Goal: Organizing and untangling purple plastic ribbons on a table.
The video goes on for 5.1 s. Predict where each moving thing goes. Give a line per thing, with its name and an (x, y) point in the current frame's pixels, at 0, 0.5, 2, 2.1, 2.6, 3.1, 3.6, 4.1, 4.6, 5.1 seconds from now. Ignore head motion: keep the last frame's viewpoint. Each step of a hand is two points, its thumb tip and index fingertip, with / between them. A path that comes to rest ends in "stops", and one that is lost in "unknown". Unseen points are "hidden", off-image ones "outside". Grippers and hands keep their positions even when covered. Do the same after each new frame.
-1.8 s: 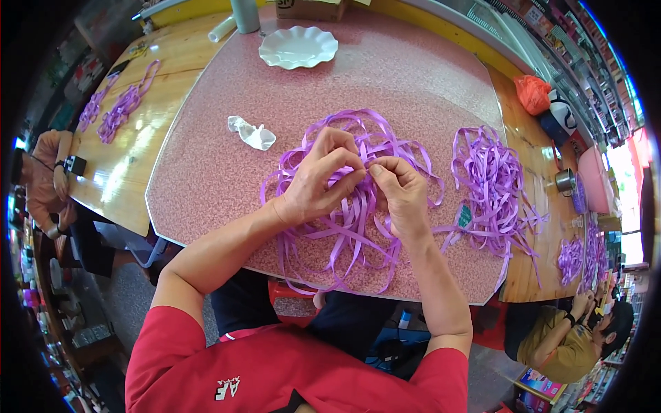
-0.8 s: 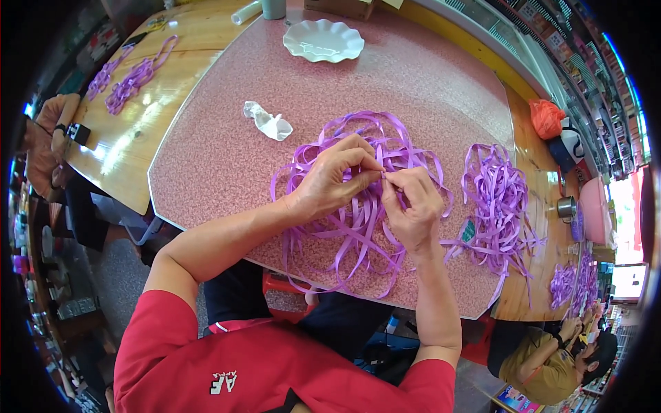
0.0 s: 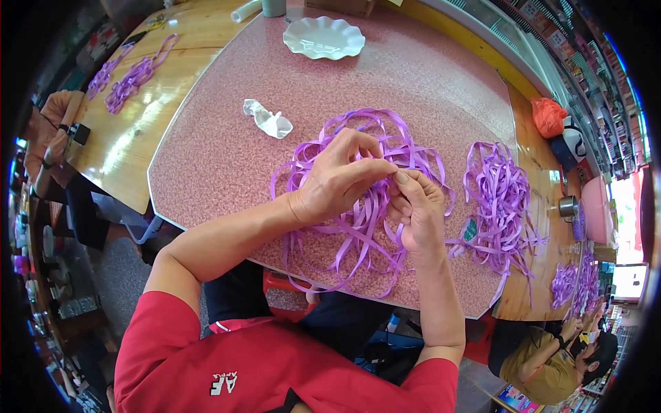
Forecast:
purple ribbon strand: (397, 171) (392, 173) (393, 172) (394, 171) (386, 175) stops
left hand: (381, 177)/(389, 165) (376, 179)/(386, 171) (380, 178)/(384, 169) (379, 177)/(384, 168) (379, 177)/(374, 165) (380, 177)/(374, 167) (382, 175)/(375, 168) (382, 175)/(376, 171) (381, 175)/(386, 156) (365, 174)/(370, 163)
right hand: (402, 174)/(395, 173) (400, 174)/(395, 174) (398, 174)/(393, 171) (399, 174)/(394, 170) (390, 179)/(389, 169) (388, 180)/(388, 173) (387, 183)/(388, 177) (386, 183)/(388, 174) (395, 181)/(396, 175) (398, 177)/(396, 179)

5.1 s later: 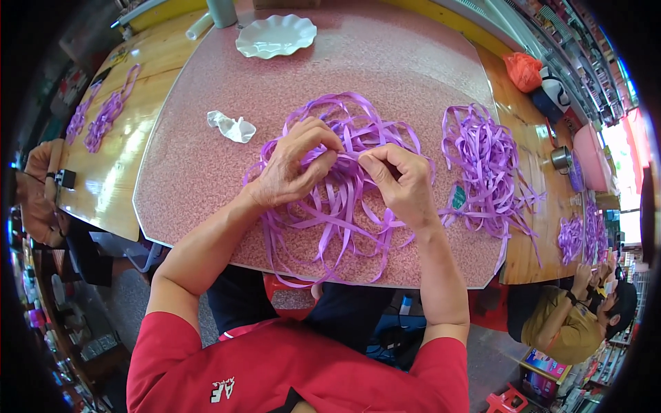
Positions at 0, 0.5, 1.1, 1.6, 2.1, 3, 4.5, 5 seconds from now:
purple ribbon strand: (349, 156) (347, 161) (414, 213) (410, 210) (409, 203) (406, 240) (320, 167) (342, 190)
left hand: (333, 160)/(336, 148) (342, 165)/(333, 165) (329, 150)/(328, 144) outside outside (393, 240)/(407, 226) (161, 118)/(163, 121) (401, 279)/(420, 248)
right hand: (367, 157)/(366, 158) (363, 161)/(364, 159) (461, 195)/(461, 189) (475, 222)/(478, 214) (465, 217)/(470, 210) (437, 226)/(410, 243) (488, 224)/(484, 226) (481, 245)/(476, 233)

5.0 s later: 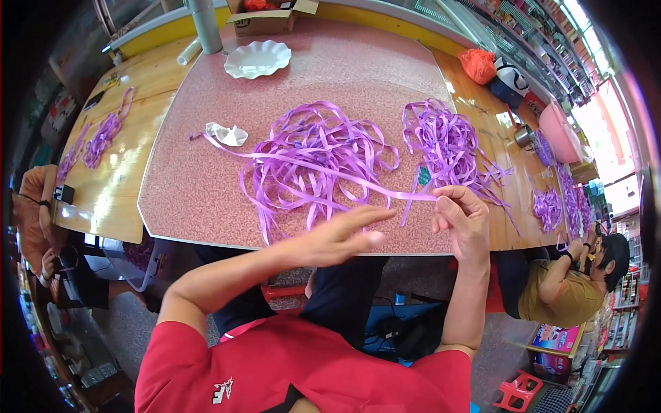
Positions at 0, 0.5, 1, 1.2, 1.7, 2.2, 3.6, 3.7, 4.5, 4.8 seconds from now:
purple ribbon strand: (320, 170) (313, 175) (323, 141) (371, 169) (343, 141) (338, 132) (333, 144) stops
left hand: (377, 232)/(391, 212) (399, 182)/(429, 186) (230, 110)/(252, 103) (266, 108)/(286, 109) (347, 152)/(340, 155) (337, 139)/(337, 138) (329, 145)/(332, 144) (330, 145)/(332, 144) (333, 148)/(334, 145) (334, 149)/(336, 146)
right hand: (442, 198)/(437, 191) (421, 217)/(423, 203) (507, 216)/(504, 206) (505, 193)/(503, 186) (348, 143)/(346, 136) (342, 132)/(338, 127) (339, 149)/(334, 133) (339, 148)/(335, 133) (347, 143)/(341, 136) (345, 143)/(342, 136)

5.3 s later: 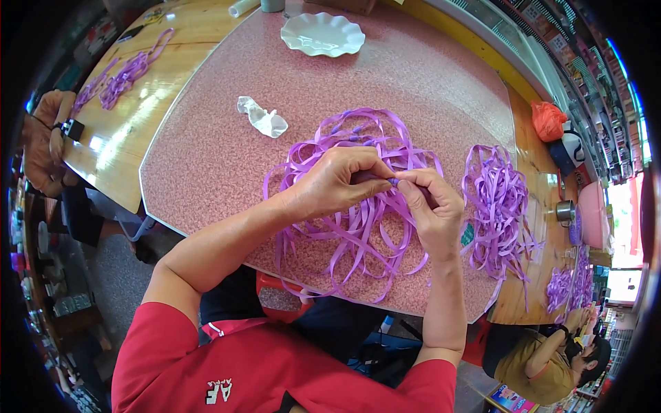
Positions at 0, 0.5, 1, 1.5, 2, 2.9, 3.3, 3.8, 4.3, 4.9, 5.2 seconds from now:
purple ribbon strand: (393, 183) (394, 178) (393, 181) (399, 178) (394, 180) (385, 172) (458, 202) (504, 221) (470, 191) (444, 163) (458, 200)
left hand: (388, 186)/(388, 180) (388, 180)/(390, 178) (389, 180)/(386, 185) (392, 177)/(392, 182) (389, 178)/(387, 188) (368, 138)/(375, 167) (377, 153)/(376, 140) (385, 170)/(387, 156) (385, 195)/(393, 187) (393, 183)/(390, 194) (391, 177)/(389, 183)
right hand: (404, 184)/(401, 175) (397, 185)/(398, 172) (394, 187)/(395, 183) (401, 179)/(405, 169) (393, 185)/(399, 177) (396, 179)/(392, 164) (472, 170)/(474, 160) (531, 211)/(530, 209) (511, 154)/(496, 147) (490, 154)/(481, 141) (476, 170)/(479, 168)

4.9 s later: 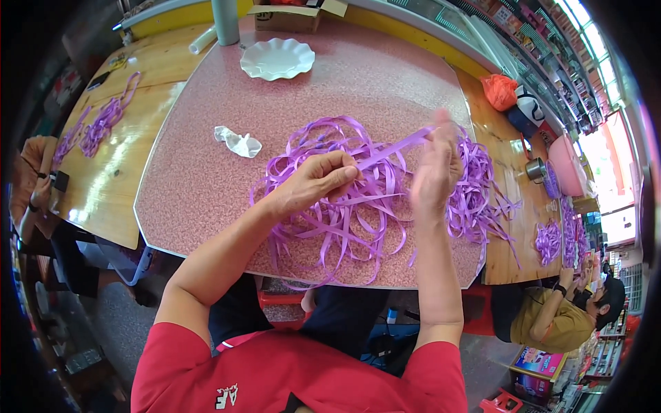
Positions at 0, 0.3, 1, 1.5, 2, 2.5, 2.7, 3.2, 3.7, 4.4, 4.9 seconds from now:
purple ribbon strand: (398, 148) (420, 178) (423, 173) stops
purple ribbon strand: hidden (358, 174) (346, 158) (357, 161) (355, 166) (348, 159) (354, 164) (351, 164) (349, 171) (363, 160) (361, 160)
left hand: (358, 174)/(358, 185) (356, 170)/(355, 177) (332, 141)/(332, 154) (348, 173)/(355, 155) (346, 170)/(346, 165) (337, 156)/(340, 154) (348, 172)/(349, 167) (349, 177)/(348, 168) (344, 159)/(345, 161) (357, 175)/(352, 159) (354, 176)/(351, 162)
right hand: (436, 131)/(426, 122) (430, 149)/(434, 147) (362, 165)/(362, 159) (359, 168)/(358, 161) (365, 166)/(366, 163) (355, 167)/(356, 169) (361, 162)/(358, 171) (358, 165)/(353, 166) (359, 175)/(357, 170) (369, 161)/(367, 157) (368, 161)/(367, 156)

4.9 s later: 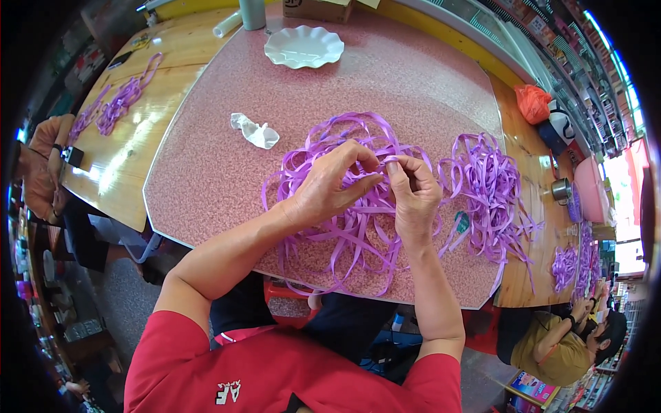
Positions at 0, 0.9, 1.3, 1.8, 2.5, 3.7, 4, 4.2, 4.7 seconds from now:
purple ribbon strand: (385, 163) (380, 176) (378, 171) (378, 172) (376, 176) (381, 169) stops
left hand: (376, 179)/(374, 164) (377, 175)/(376, 176) (373, 167)/(374, 169) (371, 177)/(369, 168) (370, 182)/(366, 177) (375, 171)/(374, 167) (370, 173)/(375, 161) (369, 171)/(372, 162) (371, 173)/(369, 159)
right hand: (393, 164)/(392, 159) (385, 183)/(388, 177) (384, 174)/(384, 169) (383, 177)/(386, 172) (380, 180)/(379, 179) (390, 168)/(385, 167) stops

